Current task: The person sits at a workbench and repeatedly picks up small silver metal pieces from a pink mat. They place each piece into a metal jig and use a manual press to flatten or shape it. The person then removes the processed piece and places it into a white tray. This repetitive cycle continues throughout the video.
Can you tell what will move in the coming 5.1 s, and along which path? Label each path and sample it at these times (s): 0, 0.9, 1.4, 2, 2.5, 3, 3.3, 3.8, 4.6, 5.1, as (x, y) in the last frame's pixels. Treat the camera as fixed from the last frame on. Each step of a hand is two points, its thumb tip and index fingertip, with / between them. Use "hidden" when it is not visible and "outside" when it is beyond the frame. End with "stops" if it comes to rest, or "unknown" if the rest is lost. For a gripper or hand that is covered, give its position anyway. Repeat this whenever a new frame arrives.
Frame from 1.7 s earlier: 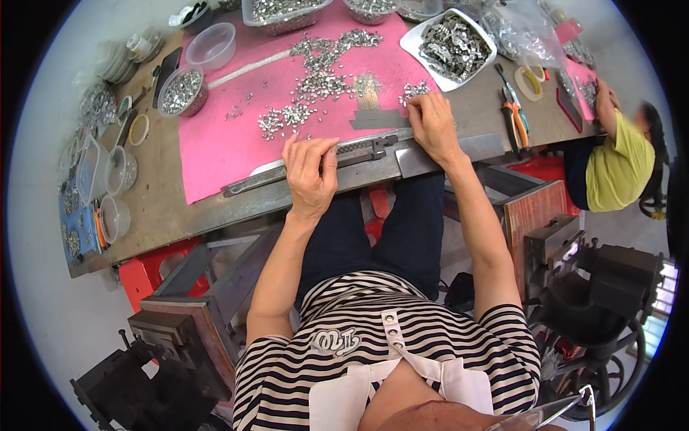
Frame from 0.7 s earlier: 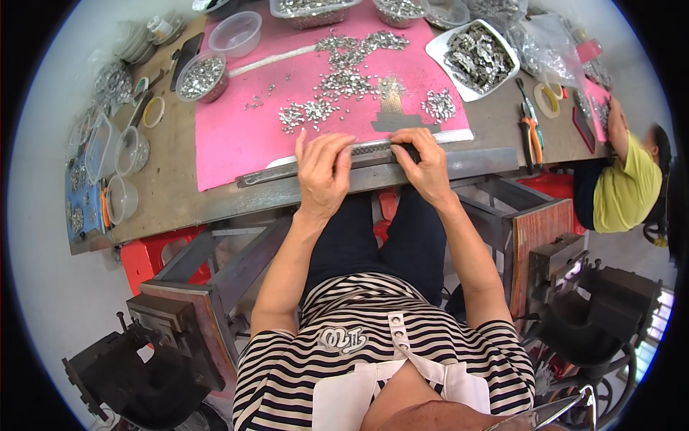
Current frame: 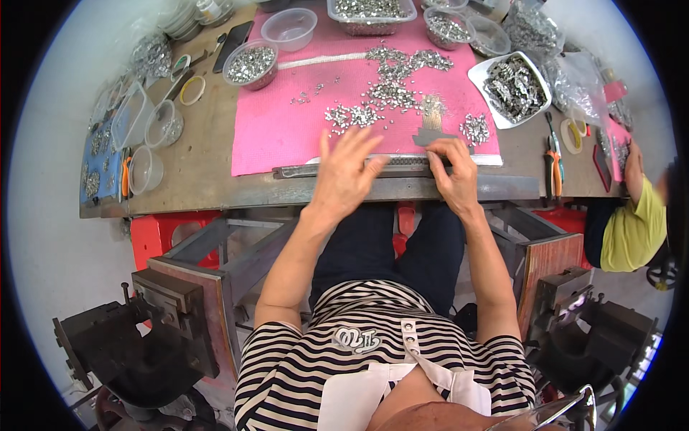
left hand: (383, 160)/(374, 138) (330, 136)/(324, 137) (359, 159)/(358, 155) (340, 145)/(339, 140) (341, 134)/(331, 132) (342, 132)/(331, 133) (336, 133)/(329, 133) (347, 144)/(347, 143) (379, 164)/(378, 160) (384, 166)/(383, 161)
right hand: (433, 154)/(432, 148) (369, 129)/(370, 125) (388, 164)/(389, 158) (376, 143)/(375, 137) (375, 138)/(377, 134) (389, 167)/(390, 162) (366, 134)/(369, 132) (369, 133)/(374, 129) (387, 133)/(389, 131) (392, 140)/(391, 136)

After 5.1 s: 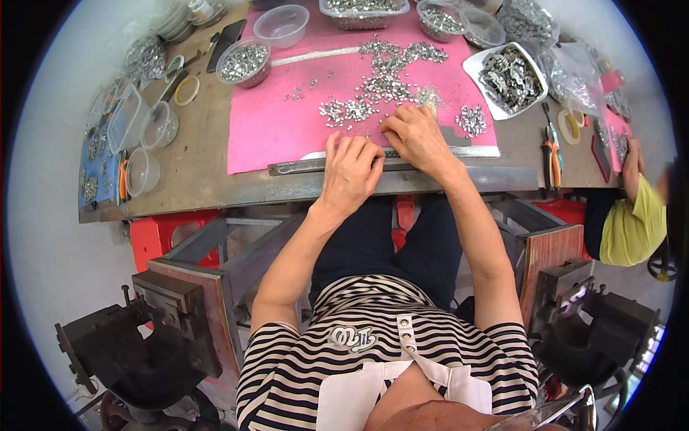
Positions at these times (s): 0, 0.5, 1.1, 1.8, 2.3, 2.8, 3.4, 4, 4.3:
left hand: (380, 159)/(379, 155) (326, 128)/(322, 126) (326, 128)/(322, 125) (320, 130)/(315, 129) (385, 158)/(385, 152) (348, 143)/(336, 117) (331, 135)/(330, 130) (338, 132)/(335, 128) (339, 133)/(337, 130)
right hand: (387, 133)/(386, 130) (397, 154)/(400, 148) (386, 149)/(383, 141) (391, 140)/(390, 135) (402, 160)/(403, 154) (388, 135)/(379, 123) (389, 133)/(383, 127) (376, 122)/(375, 117) (382, 123)/(380, 118)

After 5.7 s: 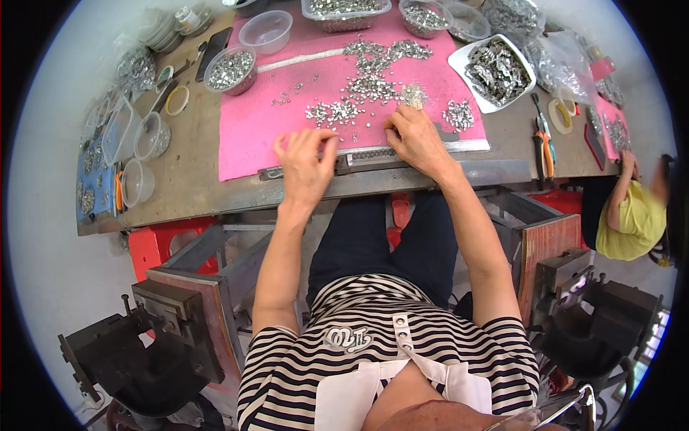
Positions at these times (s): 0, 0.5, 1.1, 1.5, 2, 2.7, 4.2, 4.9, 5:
left hand: (337, 143)/(334, 139) (337, 139)/(334, 137) (329, 137)/(322, 131) (343, 177)/(331, 167) (342, 168)/(332, 159) (369, 131)/(347, 101) (354, 133)/(348, 130) (352, 141)/(347, 137) (352, 141)/(348, 138)
right hand: (388, 129)/(390, 127) (400, 155)/(402, 149) (415, 153)/(415, 142) (410, 172)/(419, 157) (411, 167)/(418, 149) (372, 120)/(361, 96) (382, 151)/(384, 148) (368, 131)/(376, 127) (371, 132)/(378, 129)

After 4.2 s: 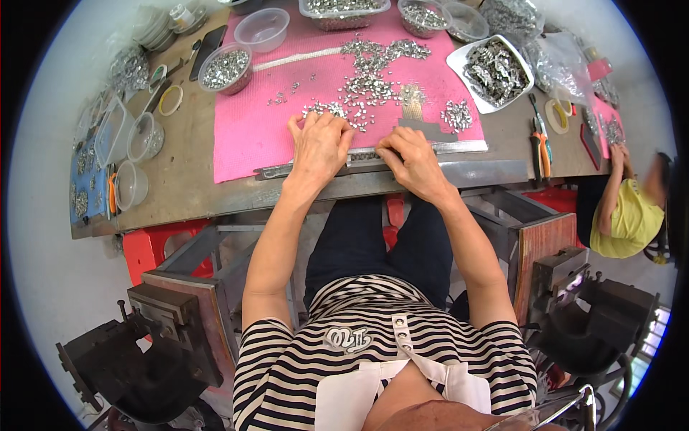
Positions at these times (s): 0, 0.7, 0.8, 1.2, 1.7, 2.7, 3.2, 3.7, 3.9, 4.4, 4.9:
left hand: (351, 133)/(345, 131) (349, 141)/(344, 138) (349, 141)/(345, 138) (352, 145)/(348, 140) (367, 158)/(363, 152) (380, 158)/(374, 151) (351, 137)/(351, 132) (358, 129)/(353, 125) (356, 130)/(352, 125) (357, 132)/(353, 125) (352, 141)/(348, 136)
right hand: (380, 151)/(382, 149) (365, 131)/(373, 128) (368, 133)/(375, 129) (378, 154)/(381, 151) (373, 123)/(376, 119) (373, 117)/(374, 115) (380, 124)/(383, 120) (387, 144)/(390, 140) (391, 157)/(393, 152) (370, 127)/(367, 124) (364, 129)/(367, 124)

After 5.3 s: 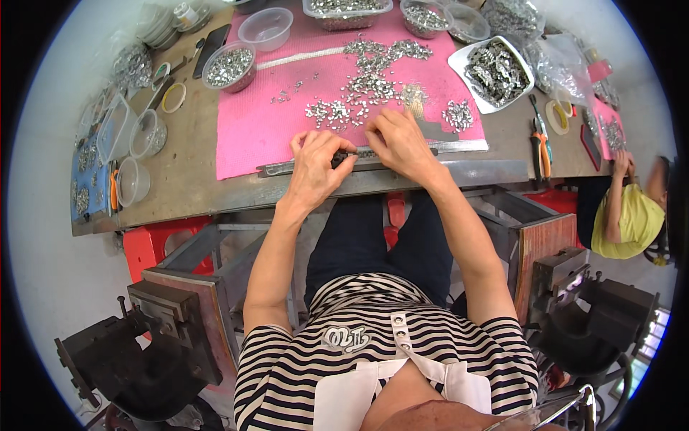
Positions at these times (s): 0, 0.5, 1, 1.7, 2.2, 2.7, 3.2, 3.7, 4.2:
left hand: (351, 157)/(347, 151) (353, 156)/(348, 150) (349, 142)/(346, 138) (352, 121)/(349, 119) (360, 152)/(356, 148) (356, 155)/(355, 149) (361, 158)/(359, 151) (361, 150)/(357, 145) (357, 118)/(349, 114)
right hand: (369, 133)/(372, 130) (365, 145)/(367, 142) (365, 118)/(369, 114) (369, 155)/(374, 151) (367, 113)/(363, 107) (382, 126)/(385, 124) (398, 149)/(398, 147) (376, 117)/(371, 113) (370, 111)/(370, 106)

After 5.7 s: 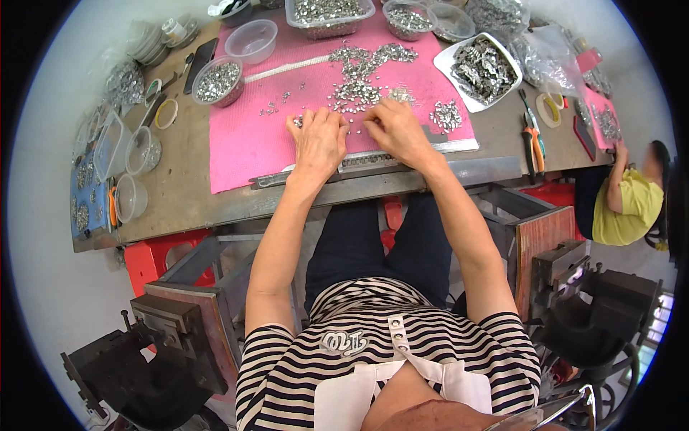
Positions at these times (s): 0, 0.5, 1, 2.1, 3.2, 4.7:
long hinged metal jig: (342, 167) (342, 167) (342, 167) (332, 170) (366, 170) (362, 175)
left hand: (343, 127)/(342, 126) (383, 155)/(383, 152) (377, 156)/(376, 152) (278, 185)/(264, 172) (369, 180)/(371, 159) (352, 63)/(347, 61)
right hand: (367, 123)/(369, 119) (401, 157)/(401, 152) (392, 156)/(394, 148) (406, 145)/(406, 141) (417, 166)/(414, 161) (408, 83)/(408, 80)

